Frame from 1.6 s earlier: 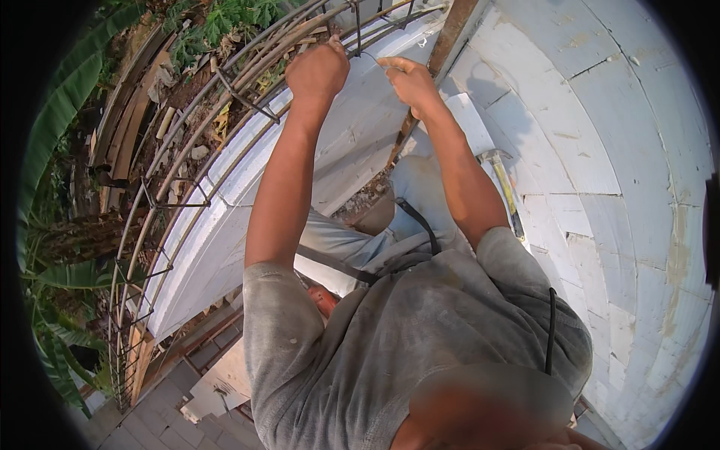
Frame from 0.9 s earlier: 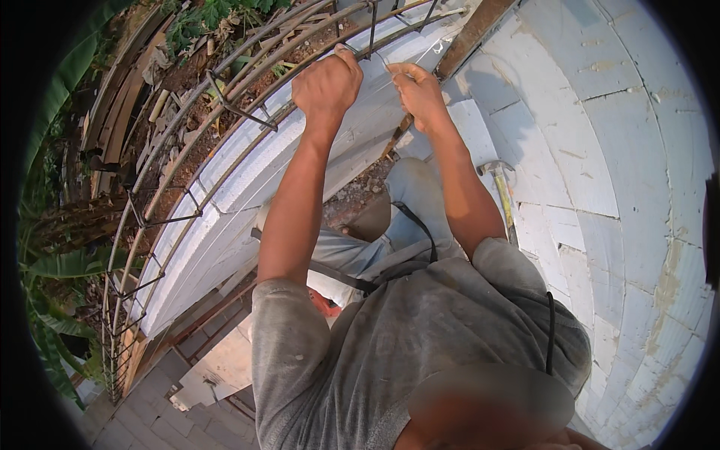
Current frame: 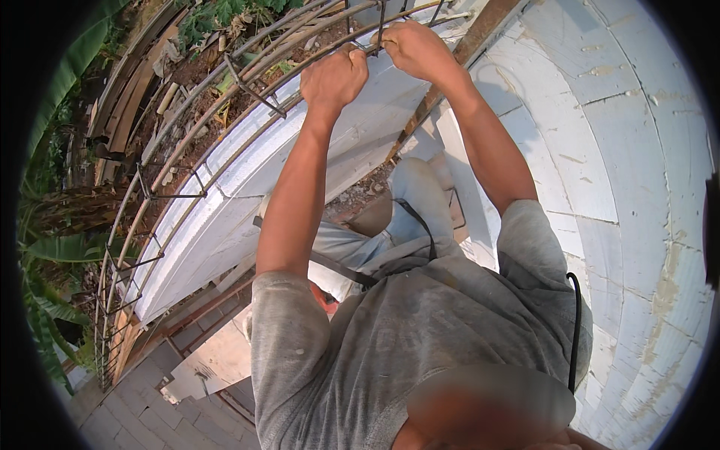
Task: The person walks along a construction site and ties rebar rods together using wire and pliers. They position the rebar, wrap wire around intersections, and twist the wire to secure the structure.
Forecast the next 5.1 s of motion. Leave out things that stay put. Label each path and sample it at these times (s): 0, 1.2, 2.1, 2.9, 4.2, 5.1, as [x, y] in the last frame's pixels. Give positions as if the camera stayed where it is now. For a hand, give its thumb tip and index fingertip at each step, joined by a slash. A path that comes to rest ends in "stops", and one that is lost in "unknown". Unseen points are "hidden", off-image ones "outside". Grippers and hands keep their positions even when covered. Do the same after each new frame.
thin tie wire: [372, 48] [383, 61] [382, 77] [375, 59] [379, 64] [394, 54]
left hand: [354, 53]/[351, 53] [367, 48]/[361, 55] [377, 41]/[368, 48] [368, 42]/[356, 49] [378, 61]/[360, 48] [383, 58]/[369, 55]
right hand: [393, 41]/[385, 41] [379, 62]/[389, 34] [392, 55]/[395, 47] [377, 66]/[390, 45] [387, 70]/[386, 56] [399, 43]/[404, 54]

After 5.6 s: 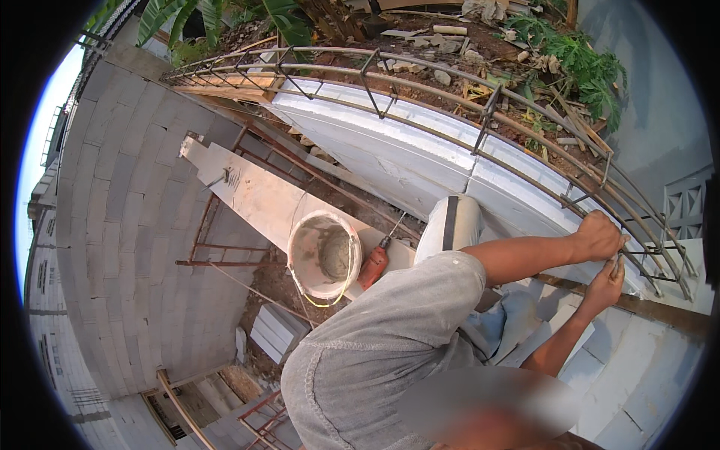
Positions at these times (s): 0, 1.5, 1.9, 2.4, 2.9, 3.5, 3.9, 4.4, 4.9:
pliers with black and orange handles: hidden [496, 326] [538, 362] [607, 295] [606, 289] [595, 295] [597, 300] [594, 296] [604, 296]
thin tie wire: [616, 259] [599, 274] [599, 274] [599, 274] [598, 270] [609, 302] [601, 342] [597, 273] [591, 271]
left hand: [624, 243]/[604, 244] [625, 228]/[600, 215] [623, 228]/[599, 225] [624, 230]/[600, 230] [625, 230]/[601, 230] [623, 234]/[600, 230] [616, 245]/[604, 228] [610, 240]/[610, 227] [613, 239]/[606, 227]
right hand: [617, 259]/[620, 256] [485, 325]/[492, 332] [533, 364]/[539, 353] [596, 314]/[613, 285] [595, 310]/[611, 284] [583, 307]/[578, 298] [590, 313]/[587, 303] [593, 309]/[576, 309] [606, 309]/[591, 305]

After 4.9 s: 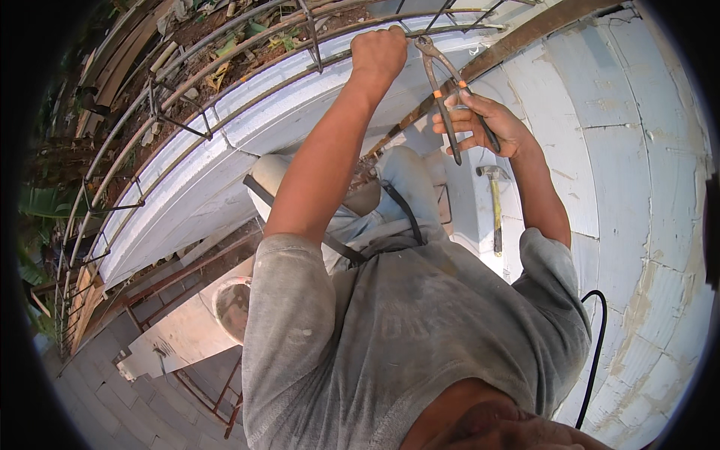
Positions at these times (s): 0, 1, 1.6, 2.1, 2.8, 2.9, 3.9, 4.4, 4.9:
pliers with black and orange handles: [447, 85] [435, 81] [438, 83] [455, 67] [454, 81] [451, 80] [468, 64] [443, 91] [447, 87]
thin tie wire: [409, 84] [416, 81] [413, 82] [412, 86] [415, 84] [416, 86] [500, 140] [509, 156] [513, 149]
right hand: [462, 92]/[446, 104] [456, 92]/[448, 94] [459, 93]/[443, 95] [487, 67]/[482, 75] [465, 101]/[461, 116] [460, 99]/[454, 117] [491, 59]/[481, 93] [464, 105]/[446, 117] [471, 101]/[442, 98]

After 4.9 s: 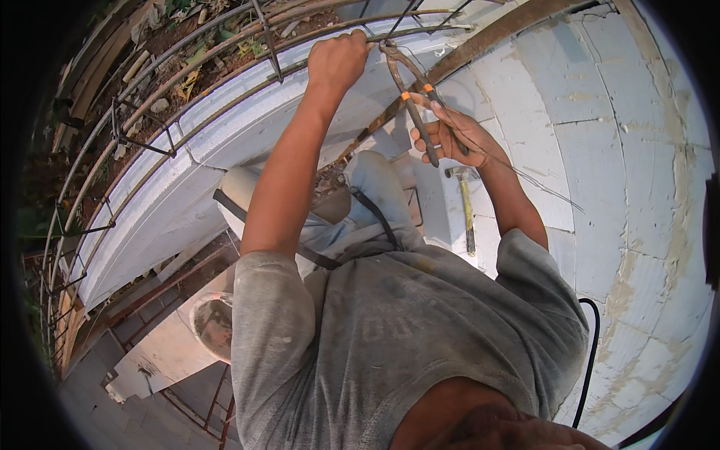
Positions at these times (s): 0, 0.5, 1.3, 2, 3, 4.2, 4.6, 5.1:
pliers with black and orange handles: [415, 90] [391, 93] [409, 78] [415, 90] [421, 90] [403, 133] [409, 170] [399, 170]
thin tie wire: [484, 152] [468, 146] [498, 120] [488, 136] [454, 142] [414, 192] [409, 215] [394, 208]
left hand: [375, 46]/[355, 45] [373, 46]/[352, 47] [372, 45]/[349, 47] [370, 46]/[352, 44] [373, 43]/[354, 43] [365, 47]/[344, 45] [361, 44]/[344, 37] [405, 181]/[399, 196]
right hand: [440, 104]/[410, 101] [414, 114]/[390, 114] [436, 95]/[416, 90] [421, 121]/[437, 124] [425, 125]/[451, 98] [392, 173]/[404, 173] [397, 210]/[409, 208] [401, 202]/[401, 200]

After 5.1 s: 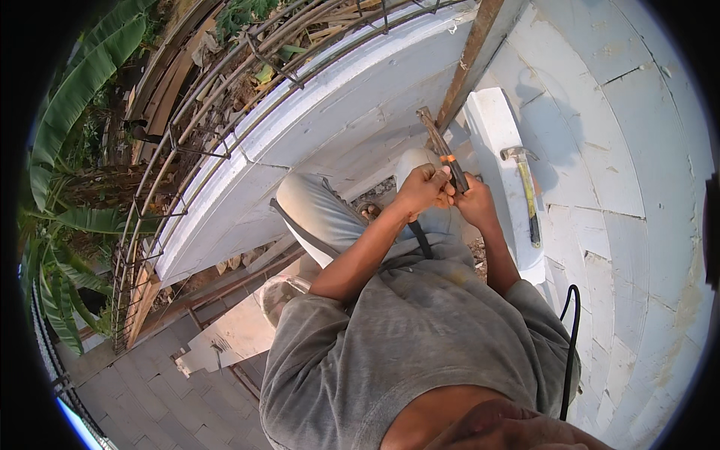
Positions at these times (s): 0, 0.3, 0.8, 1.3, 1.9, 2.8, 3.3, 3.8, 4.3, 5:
pliers with black and orange handles: [446, 155] [456, 180] hidden hidden hidden hidden hidden hidden hidden hidden
thin tie wire: [441, 193] [382, 127] [395, 122] [386, 103] [334, 139] [351, 142] [334, 82] [314, 78] [314, 99] [316, 103]
left hand: [444, 164]/[445, 181] [388, 145]/[383, 161] [391, 148]/[383, 167] [400, 142]/[402, 152] [319, 127]/[322, 125] [329, 133]/[338, 135] [319, 102]/[319, 100] [317, 91]/[319, 89] [310, 96]/[319, 99] [319, 107]/[312, 92]
right hand: [450, 188]/[451, 186] [458, 200]/[457, 204] [457, 227]/[457, 229] [385, 120]/[370, 120] [355, 145]/[345, 132] [377, 151]/[359, 139] [350, 49]/[342, 45] [320, 58]/[316, 60] [324, 104]/[315, 87] [328, 132]/[315, 118]

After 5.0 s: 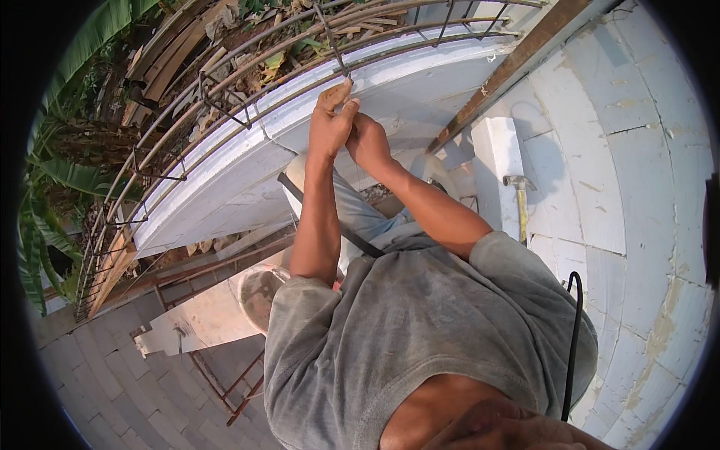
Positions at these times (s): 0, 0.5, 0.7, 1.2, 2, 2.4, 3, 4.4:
thin tie wire: [349, 96] [349, 94] [353, 91] [351, 84] [337, 100] [357, 90] [360, 93] [403, 72]
left hand: [353, 99]/[347, 83] [346, 99]/[347, 87] [346, 97]/[351, 97] [339, 84]/[344, 91] [339, 98]/[340, 102] [357, 100]/[357, 99] [365, 100]/[377, 105] [350, 65]/[349, 60]
right hand: [351, 127]/[342, 110] [349, 83]/[351, 88] [349, 88]/[352, 92] [360, 88]/[364, 85] [349, 86]/[355, 86] [357, 70]/[365, 72] [362, 81]/[368, 74] [380, 46]/[375, 48]

